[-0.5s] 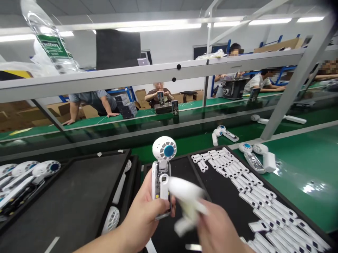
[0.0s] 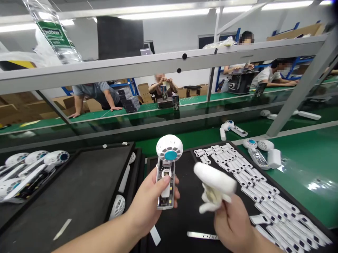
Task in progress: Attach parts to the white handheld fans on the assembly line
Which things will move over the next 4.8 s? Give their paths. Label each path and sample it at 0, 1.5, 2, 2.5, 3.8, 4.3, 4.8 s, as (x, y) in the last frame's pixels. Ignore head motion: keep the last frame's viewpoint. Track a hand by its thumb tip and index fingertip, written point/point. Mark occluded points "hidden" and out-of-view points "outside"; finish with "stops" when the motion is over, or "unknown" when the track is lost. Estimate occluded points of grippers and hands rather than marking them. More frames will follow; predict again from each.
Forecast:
cloth-wrapped mallet: (213, 195) hidden hidden (195, 214) hidden (184, 208) (194, 200)
white handheld fan: (167, 171) hidden hidden hidden (186, 132) stops
white handheld fan: hidden hidden hidden (149, 159) (163, 162) (166, 162) (160, 158)
white plastic cover plate: hidden hidden (216, 170) (184, 193) (165, 172) (169, 175) (160, 165)
right hand: (217, 199)/(210, 202) (229, 171)/(233, 169) (226, 177)/(226, 176) (183, 191)/(183, 181) unknown

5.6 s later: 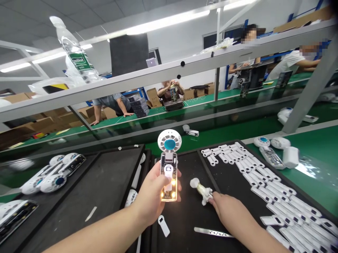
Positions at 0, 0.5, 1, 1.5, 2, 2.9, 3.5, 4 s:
cloth-wrapped mallet: (203, 191) (204, 191) (203, 190) (195, 196) (193, 211) (206, 192) stops
white handheld fan: (169, 164) (170, 164) (172, 166) (176, 170) (179, 181) (173, 180) stops
white plastic cover plate: (168, 176) (170, 177) (171, 178) hidden hidden (173, 191) stops
left hand: (172, 179)/(174, 171) (175, 176)/(176, 171) (178, 179)/(178, 174) (162, 168)/(179, 176) (162, 175)/(180, 184) (181, 192)/(180, 187) (177, 191)/(178, 186) (179, 187)/(178, 183)
right hand: (213, 198)/(215, 206) (214, 197)/(216, 206) (214, 196)/(216, 205) (217, 215)/(205, 215) (215, 226)/(207, 226) (217, 200)/(220, 207) stops

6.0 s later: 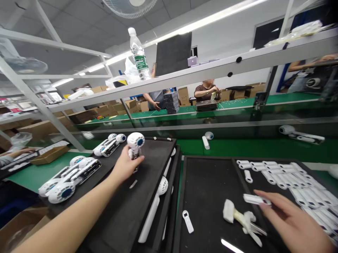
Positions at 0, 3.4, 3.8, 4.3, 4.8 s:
cloth-wrapped mallet: (241, 218) (242, 203) (254, 198) (259, 204) (259, 204)
metal tweezers: (234, 248) (234, 248) (234, 248) (248, 224) outside
white handheld fan: (135, 149) (225, 167) (218, 168) (216, 191) (236, 243)
white plastic cover plate: (257, 200) (224, 171) (217, 178) (213, 203) outside
left hand: (141, 154)/(134, 144) (232, 197)/(227, 170) (228, 182)/(223, 174) (223, 183)/(219, 195) outside
right hand: (262, 203)/(259, 193) (246, 215)/(239, 219) (268, 211)/(264, 203) (261, 236)/(246, 227) outside

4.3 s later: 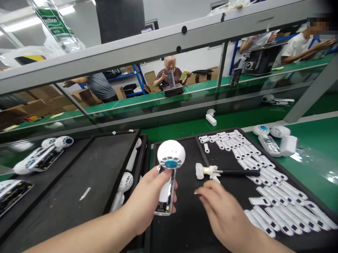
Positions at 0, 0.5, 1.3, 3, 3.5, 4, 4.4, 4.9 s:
metal tweezers: (198, 193) (202, 221) (201, 247) (195, 200) stops
white handheld fan: (168, 176) (182, 217) (189, 219) (156, 124) stops
white handheld fan: (53, 152) (53, 152) (53, 152) hidden (54, 155) (104, 132) (174, 148) (168, 147)
white plastic cover plate: (165, 189) (183, 237) hidden hidden hidden hidden hidden hidden
white plastic cover plate: hidden hidden hidden (210, 153) (204, 162) (194, 176) (181, 163) (171, 152)
left hand: (174, 167)/(172, 178) outside/(191, 241) (203, 252)/outside unknown
right hand: (205, 199)/(194, 197) (213, 216)/(211, 220) outside (214, 157)/(213, 155) unknown

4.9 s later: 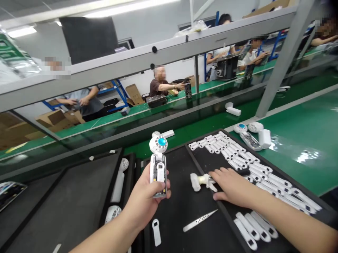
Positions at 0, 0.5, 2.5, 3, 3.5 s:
cloth-wrapped mallet: (203, 181) (171, 194) (191, 184) stops
white handheld fan: (158, 165) (154, 162) (149, 142) stops
white plastic cover plate: hidden hidden (224, 166) (218, 182) (194, 207)
right hand: (212, 189)/(206, 176) (176, 196)/(182, 211) (231, 167)/(224, 162) (223, 178)/(217, 174) (191, 203)/(192, 193)

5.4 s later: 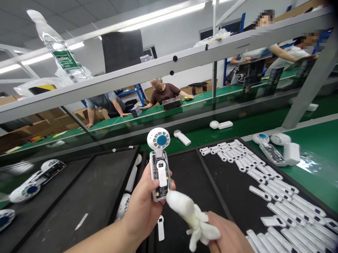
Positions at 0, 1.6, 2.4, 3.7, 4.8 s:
cloth-wrapped mallet: (193, 219) (192, 206) (218, 189) (215, 192) (209, 181)
white handheld fan: (160, 163) (167, 180) (163, 186) (166, 187) (160, 134)
white plastic cover plate: (162, 174) (165, 192) (161, 196) (162, 211) hidden
left hand: (162, 177)/(164, 166) (175, 209)/(168, 179) (170, 190)/(170, 196) (163, 192)/(169, 201) unknown
right hand: (210, 227)/(198, 225) (212, 222)/(201, 223) (233, 203)/(224, 198) (227, 207)/(220, 207) (255, 190)/(248, 185)

